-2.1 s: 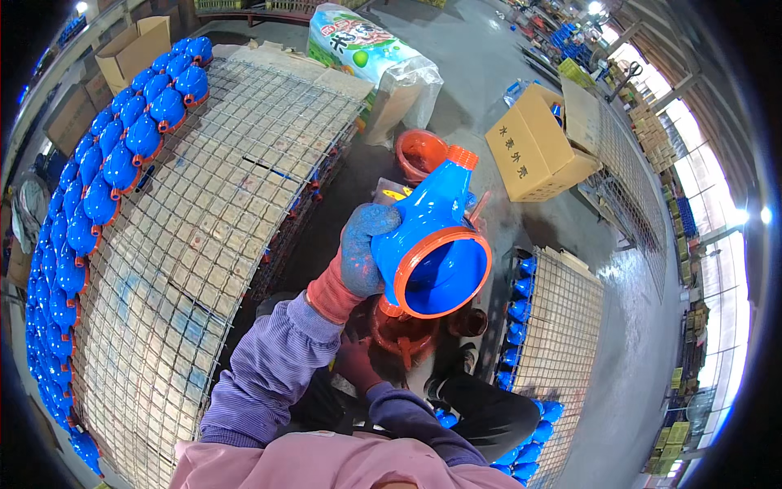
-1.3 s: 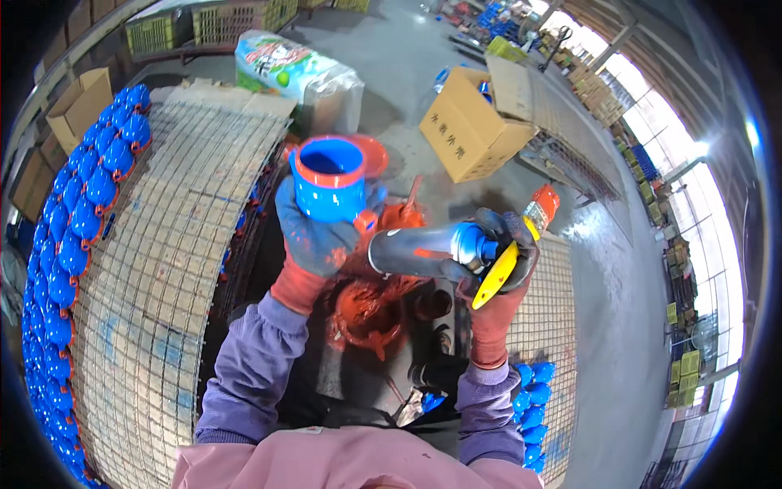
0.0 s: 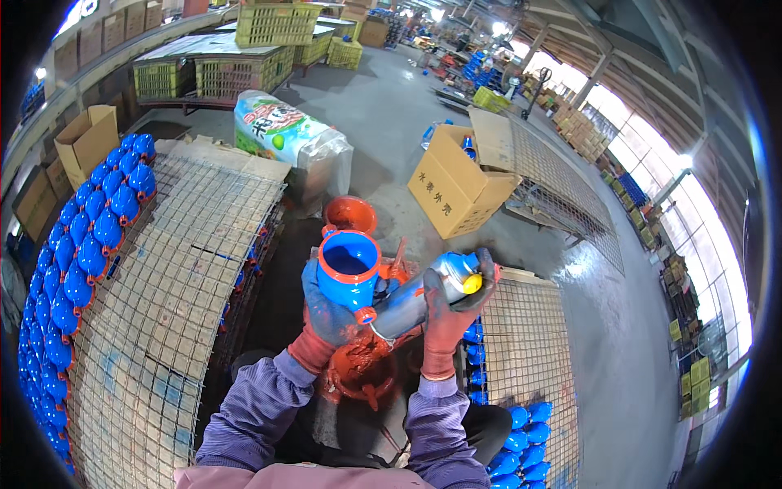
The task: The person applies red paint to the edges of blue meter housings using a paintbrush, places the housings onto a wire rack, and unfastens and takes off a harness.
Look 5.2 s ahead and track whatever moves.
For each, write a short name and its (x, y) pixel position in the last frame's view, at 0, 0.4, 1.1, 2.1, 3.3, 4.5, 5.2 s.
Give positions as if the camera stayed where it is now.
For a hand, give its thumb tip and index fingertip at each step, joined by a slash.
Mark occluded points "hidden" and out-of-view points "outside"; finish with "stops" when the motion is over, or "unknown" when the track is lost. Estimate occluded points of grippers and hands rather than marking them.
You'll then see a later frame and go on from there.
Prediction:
blue meter housing: (349, 271) (341, 252) (342, 262) (287, 225) (179, 163) hidden (159, 157)
blue spray paint can: (422, 297) (440, 321) (389, 333) (306, 364) (300, 364) stops
yellow-handled paintbrush: (477, 281) (500, 297) (430, 300) (323, 357) (508, 320) (522, 352) (502, 415)
left hand: (315, 252)/(360, 251) (291, 237)/(354, 235) (311, 248)/(342, 239) (251, 225)/(267, 206) (191, 167)/(171, 149) (228, 167)/(238, 151) (382, 401)/(386, 384)
right hand: (431, 279)/(483, 256) (437, 306)/(493, 271) (369, 327)/(404, 287) (302, 376)/(308, 355) (487, 323)/(497, 313) (517, 350)/(512, 340) (482, 430)/(487, 421)

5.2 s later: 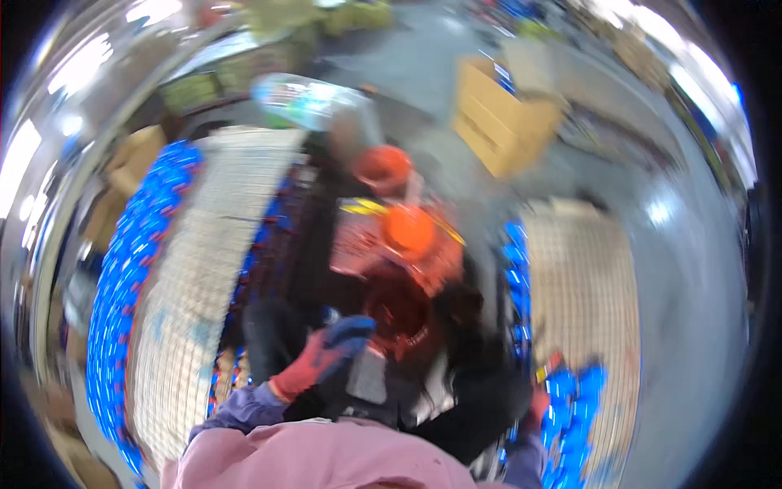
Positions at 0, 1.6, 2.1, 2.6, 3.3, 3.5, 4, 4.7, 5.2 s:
blue meter housing: hidden (297, 220) (230, 199) (257, 209) (278, 210) (277, 206) (281, 206) (256, 207) (239, 198)
blue spray paint can: (319, 311) (319, 311) (312, 313) (312, 307) (264, 251) (267, 247) (271, 279) (293, 283) (323, 350)
yellow-handled paintbrush: (546, 369) (429, 266) (327, 300) (354, 290) (343, 226) (341, 221) (338, 244) (349, 254) (338, 344)
left hand: (358, 345)/(368, 327) (275, 235)/(289, 199) (196, 202)/(231, 173) (226, 205)/(257, 184) (248, 205)/(283, 193) (246, 202)/(277, 187) (247, 201)/(281, 181) (225, 209)/(254, 183) (211, 213)/(241, 190)
right hand: (522, 385)/(530, 375) (413, 286)/(408, 265) (328, 328)/(318, 303) (336, 313)/(340, 280) (307, 260)/(344, 189) (297, 240)/(345, 174) (293, 268)/(315, 219) (308, 282)/(327, 231) (329, 359)/(328, 341)

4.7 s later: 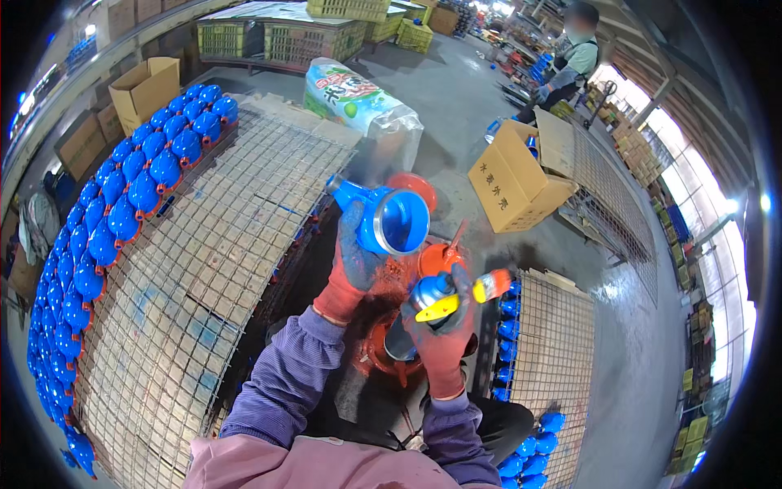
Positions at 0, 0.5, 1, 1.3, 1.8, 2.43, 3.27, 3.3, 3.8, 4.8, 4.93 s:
blue meter housing: (387, 220) (363, 200) (368, 203) (418, 252) (456, 328) (455, 329) (455, 329) (456, 329) (452, 332) (444, 325) (434, 306)
blue spray paint can: (418, 313) (328, 368) stops
yellow-handled paintbrush: (464, 297) (342, 364) (398, 329) (484, 304) (497, 322) (491, 321) (491, 321) (490, 322) (490, 322) (481, 316) (494, 314)
left hand: (352, 208)/(386, 193) (320, 201)/(365, 192) (326, 189)/(377, 183) (385, 223)/(439, 238) (451, 300)/(467, 309) (453, 294)/(472, 309) (451, 294)/(470, 309) (451, 294)/(469, 309) (442, 292)/(463, 308) (435, 287)/(459, 305) (416, 264)/(453, 286)
right hand: (403, 310)/(450, 270) (329, 377)/(332, 359) (382, 350)/(386, 324) (469, 302)/(472, 287) (469, 321)/(469, 301) (447, 333)/(468, 297) (451, 334)/(464, 301) (453, 332)/(464, 300) (457, 334)/(467, 303) (466, 312)/(462, 298) (488, 308)/(482, 296)

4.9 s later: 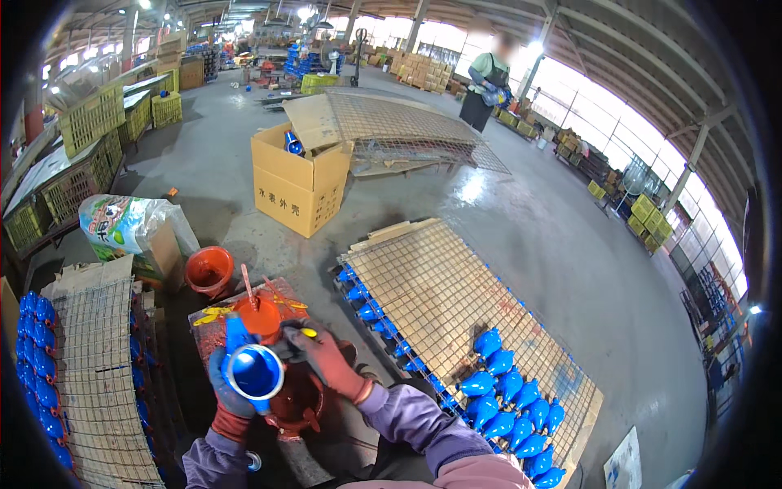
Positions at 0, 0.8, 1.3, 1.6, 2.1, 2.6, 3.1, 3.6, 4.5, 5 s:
blue meter housing: (250, 367) (171, 344) (171, 345) (168, 346) stops
yellow-handled paintbrush: (305, 333) (325, 342) (318, 354) (308, 359) (304, 366) (301, 368) stops
left hand: (208, 346)/(251, 338) (146, 342)/(172, 316) (147, 343)/(176, 319) (142, 344)/(170, 319) (145, 344)/(171, 318) (144, 344)/(165, 316) (148, 343)/(172, 317) unknown
right hand: (293, 333)/(283, 326) (316, 351)/(312, 331) (307, 370)/(308, 353) (301, 377)/(302, 361) (300, 380)/(299, 365) (300, 382)/(298, 366) (300, 382)/(298, 367) (302, 383)/(296, 368) stops

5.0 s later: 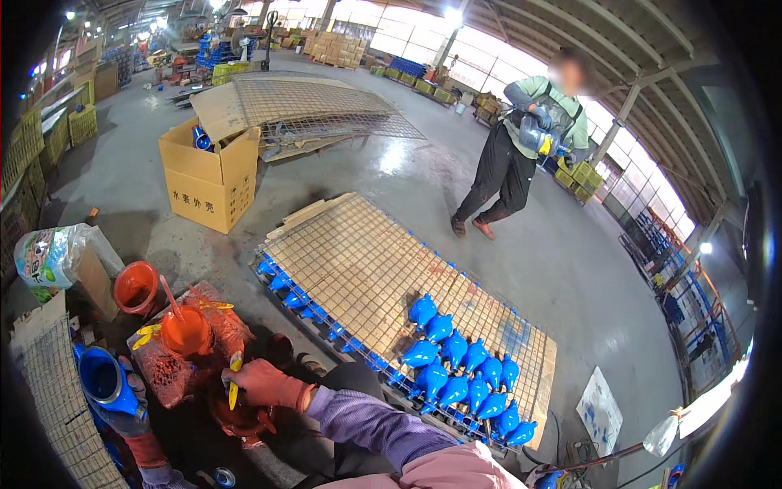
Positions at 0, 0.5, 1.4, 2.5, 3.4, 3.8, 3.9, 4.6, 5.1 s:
blue meter housing: (105, 379) (105, 378) (97, 381) hidden (89, 363) (160, 371) (184, 380) (235, 396) (184, 370)
yellow-handled paintbrush: (235, 378) (235, 377) (234, 383) (201, 324) (205, 322) (242, 293) (243, 293) (243, 323) (233, 380)
left hand: (90, 389)/(95, 357) (90, 388)/(96, 355) (80, 392)/(88, 355) (54, 388)/(59, 350) (77, 371)/(84, 344) (190, 396)/(142, 352) (219, 405)/(154, 360) (242, 410)/(212, 373) (214, 398)/(159, 355)
right hand: (246, 390)/(231, 379) (245, 390)/(230, 380) (242, 397)/(228, 388) (198, 326)/(194, 316) (208, 323)/(203, 318) (238, 291)/(232, 287) (234, 290)/(232, 297) (236, 329)/(226, 306) (226, 395)/(217, 368)

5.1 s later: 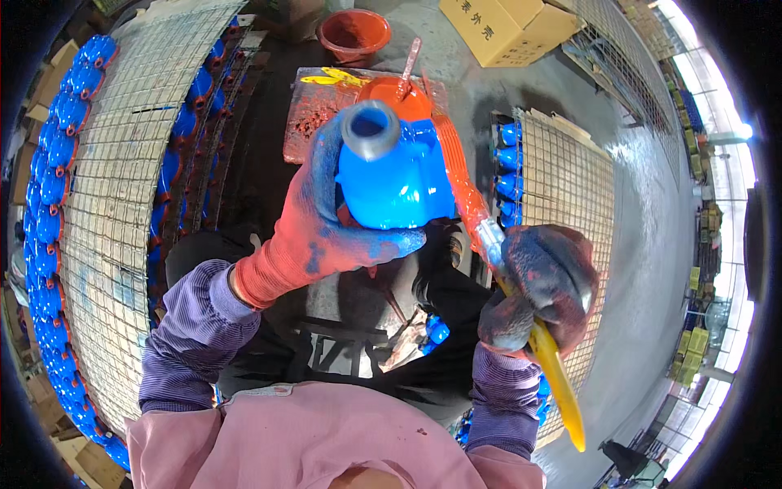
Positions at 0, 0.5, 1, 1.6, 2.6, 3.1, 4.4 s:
blue meter housing: (397, 171) (360, 151) (342, 162) (390, 234) (389, 223) (338, 194) (386, 249)
yellow-handled paintbrush: (516, 300) (479, 270) (528, 188) (487, 165) (513, 199) (504, 181) (467, 171)
left hand: (404, 247)/(370, 117) (291, 113)/(377, 128) (264, 127)/(385, 155) (379, 271)/(397, 188) (380, 218)/(403, 183) (309, 155)/(399, 186) (380, 275)/(401, 199)
right hand: (466, 295)/(508, 257) (441, 306)/(471, 235) (503, 189)/(525, 146) (476, 154)/(481, 169) (526, 195)/(528, 165) (510, 186)/(506, 157) (442, 173)/(457, 183)

